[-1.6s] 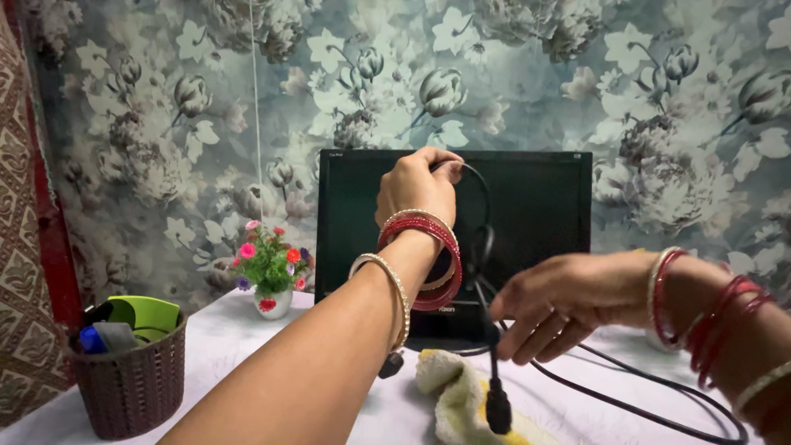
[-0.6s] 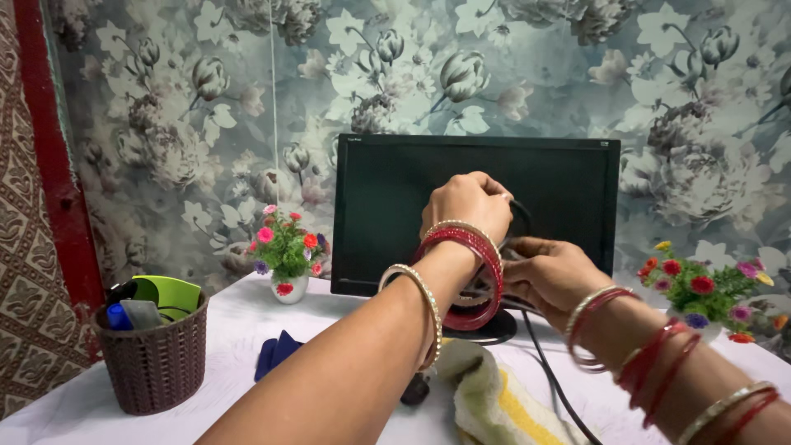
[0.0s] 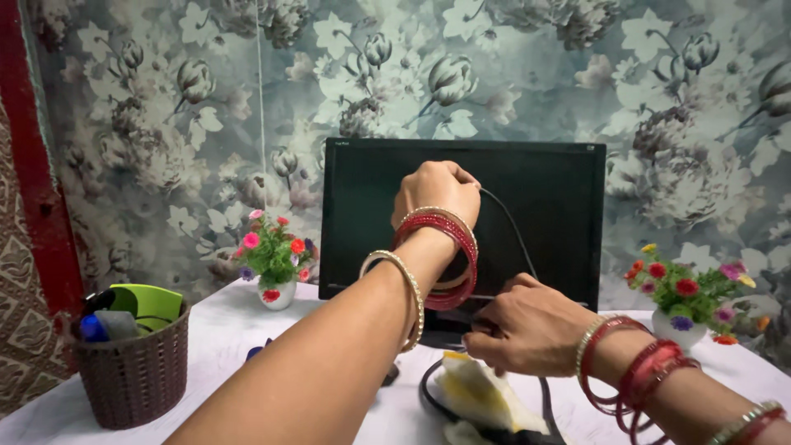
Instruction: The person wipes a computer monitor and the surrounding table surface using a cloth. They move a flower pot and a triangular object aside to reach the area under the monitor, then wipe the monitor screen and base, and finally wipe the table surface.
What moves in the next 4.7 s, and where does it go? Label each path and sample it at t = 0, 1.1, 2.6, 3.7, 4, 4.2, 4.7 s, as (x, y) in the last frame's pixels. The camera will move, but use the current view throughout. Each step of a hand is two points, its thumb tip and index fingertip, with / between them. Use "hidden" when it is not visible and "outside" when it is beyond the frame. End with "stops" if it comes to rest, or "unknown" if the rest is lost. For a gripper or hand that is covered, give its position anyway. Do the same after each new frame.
black power cable: (529, 266) (676, 107) (619, 116) (561, 203) (519, 277) (545, 314) (537, 215)
left hand: (468, 186)/(474, 190) outside/(640, 67) (581, 67)/(576, 57) (588, 86)/(571, 105) (595, 115)/(578, 121) (580, 158)/(561, 138) (520, 268)/(507, 253)
right hand: (475, 343)/(502, 360) (619, 131)/(571, 152) (624, 136)/(628, 132) (592, 143)/(573, 153) (592, 135)/(595, 130) (589, 130)/(595, 132) (540, 267)/(546, 267)

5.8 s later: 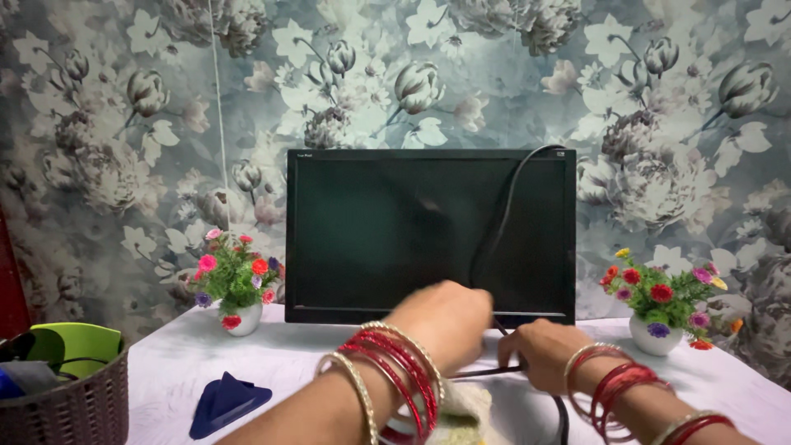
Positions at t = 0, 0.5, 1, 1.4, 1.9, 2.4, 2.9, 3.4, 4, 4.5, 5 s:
black power cable: (497, 321) (537, 328) (567, 329) (606, 341) (560, 337) (590, 356) (620, 411) (621, 400) (595, 353) (617, 350) (631, 340)
left hand: (466, 335)/(470, 330) (464, 326)/(471, 315) (499, 358)/(497, 339) (521, 371)/(512, 366) (533, 359)/(511, 361) (521, 353)/(498, 366) (520, 355)/(510, 325) (524, 357)/(514, 360) (522, 356)/(492, 370) (526, 355)/(500, 364) (523, 351)/(502, 358)
right hand: (542, 368)/(507, 367) (611, 364)/(627, 373) (602, 367)/(635, 359) (588, 381)/(603, 371) (566, 354)/(578, 363) outside (664, 399)/(717, 404) (677, 377)/(655, 371) (606, 338)/(624, 349) (603, 253)/(598, 251) (616, 218)/(608, 196)

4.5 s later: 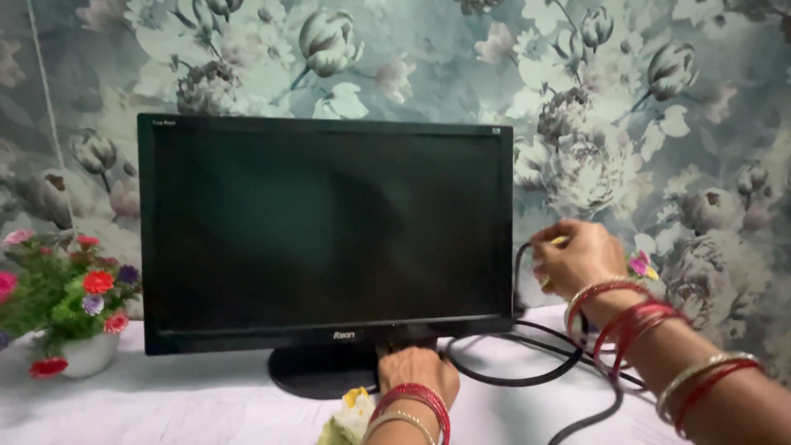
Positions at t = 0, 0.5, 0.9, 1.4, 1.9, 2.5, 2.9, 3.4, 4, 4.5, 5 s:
black power cable: (556, 352) (569, 339) (540, 305) (517, 274) (506, 282) (516, 354) (568, 372) (589, 424) (652, 412) (600, 258) (581, 246)
left hand: (463, 366)/(435, 378) (460, 360)/(437, 369) (450, 360)/(430, 368) (438, 366)/(424, 371) (448, 364)/(437, 367) (465, 385)/(465, 386) (512, 428)/(555, 427) outside (592, 370)/(592, 338) (508, 203)/(488, 195) (524, 177)/(507, 185)
right hand: (542, 248)/(536, 246) (552, 208)/(543, 185) (511, 159)/(502, 143) (457, 119)/(438, 109) (438, 119)/(430, 116) (464, 135)/(461, 115) (525, 182)/(520, 173) (570, 272)/(561, 269) (635, 286)/(596, 289) (688, 310)/(689, 318) (605, 181)/(612, 185)

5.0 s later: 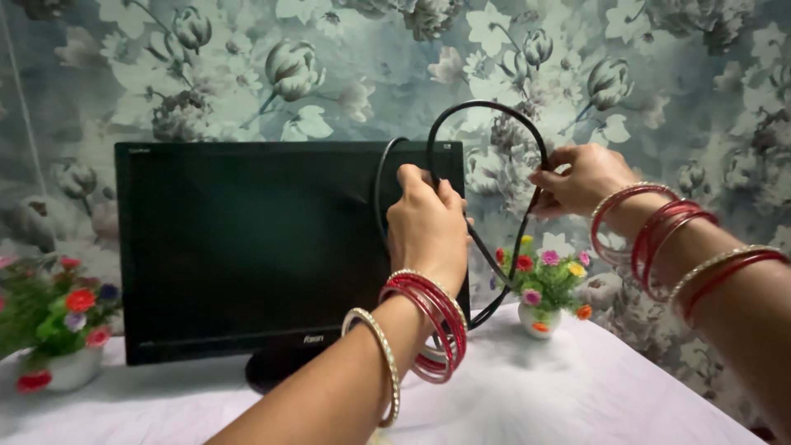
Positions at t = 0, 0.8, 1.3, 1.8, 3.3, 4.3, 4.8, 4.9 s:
black power cable: (513, 235) (518, 194) (420, 282) (431, 292) (427, 312) (419, 307) (413, 320) (413, 320)
white pot with yellow, purple and red flowers: (541, 287) (544, 293) (605, 337) (610, 348) (506, 332) (496, 331) (489, 333) (487, 330)
left hand: (448, 179)/(438, 186) (503, 210)/(496, 183) (559, 254)/(555, 244) (557, 297)/(555, 286) (410, 364)/(412, 367) (414, 361)/(389, 373) (411, 380)/(397, 350) (380, 420)/(389, 394)
right hand: (531, 179)/(540, 183) (543, 300)/(521, 266) (599, 313)/(582, 297) (594, 311)/(597, 313) (500, 311)/(505, 286) (492, 342)/(487, 283) (450, 323)/(454, 278) (435, 323)/(433, 294)

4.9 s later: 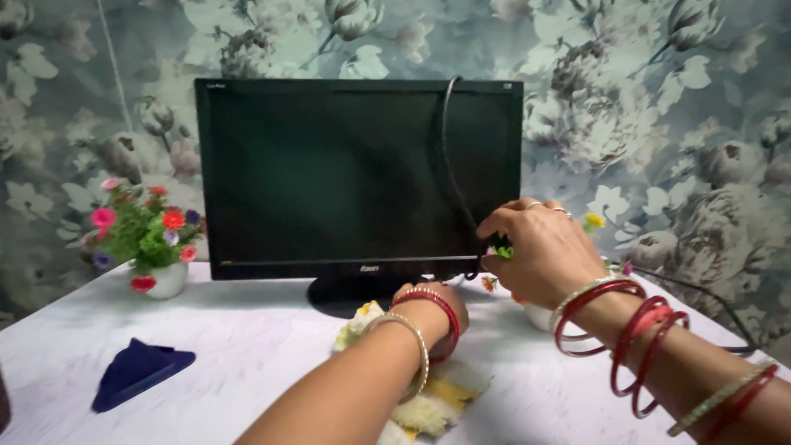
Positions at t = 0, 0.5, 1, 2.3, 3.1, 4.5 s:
black power cable: (480, 253) (480, 253) (480, 253) (648, 281) (498, 281) (498, 281)
yellow and white cloth: (414, 383) (400, 402) (398, 352) (398, 352) (398, 352) (432, 335)
white pot with yellow, purple and red flowers: (541, 274) (551, 274) (551, 274) (531, 252) (611, 257) (560, 271)
left hand: (429, 345)/(436, 325) (395, 355)/(398, 334) (505, 334)/(473, 285) (556, 307)/(524, 282) (616, 304)/(573, 268) (346, 330)/(345, 304)
right hand: (491, 264)/(490, 237) (401, 354)/(420, 350) (589, 337)/(592, 334) (571, 329)/(553, 314) (619, 293)/(634, 286) (441, 307)/(435, 270)

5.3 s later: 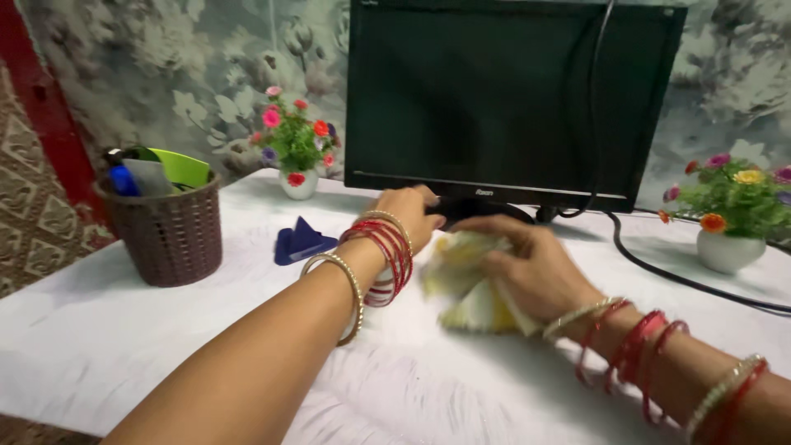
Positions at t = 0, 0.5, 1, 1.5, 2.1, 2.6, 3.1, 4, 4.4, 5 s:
yellow and white cloth: (470, 287) (441, 286) (501, 266) (604, 283) (579, 258) (521, 259) (498, 241) (429, 374) (591, 311) (638, 336)
dark blue triangular stand: (302, 244) (348, 235) (427, 261) (508, 286) (490, 241) (487, 264) (447, 214) (475, 215) (508, 235) (555, 280)
left hand: (441, 219)/(433, 198) (346, 243)/(328, 219) (431, 284)/(419, 242) (500, 310)/(501, 253) (495, 264)/(476, 225) (498, 273)/(480, 241) (455, 208)/(423, 197) (482, 219)/(453, 195) (517, 239)/(485, 213) (572, 285)/(542, 253)
right hand: (487, 262)/(463, 239) (436, 277)/(440, 245) (497, 190)/(487, 226) (603, 223)/(619, 234) (573, 223)/(598, 208) (527, 241)/(536, 209) (489, 232)/(485, 195) (455, 395)/(377, 362) (597, 259)/(562, 268) (649, 335)/(597, 299)

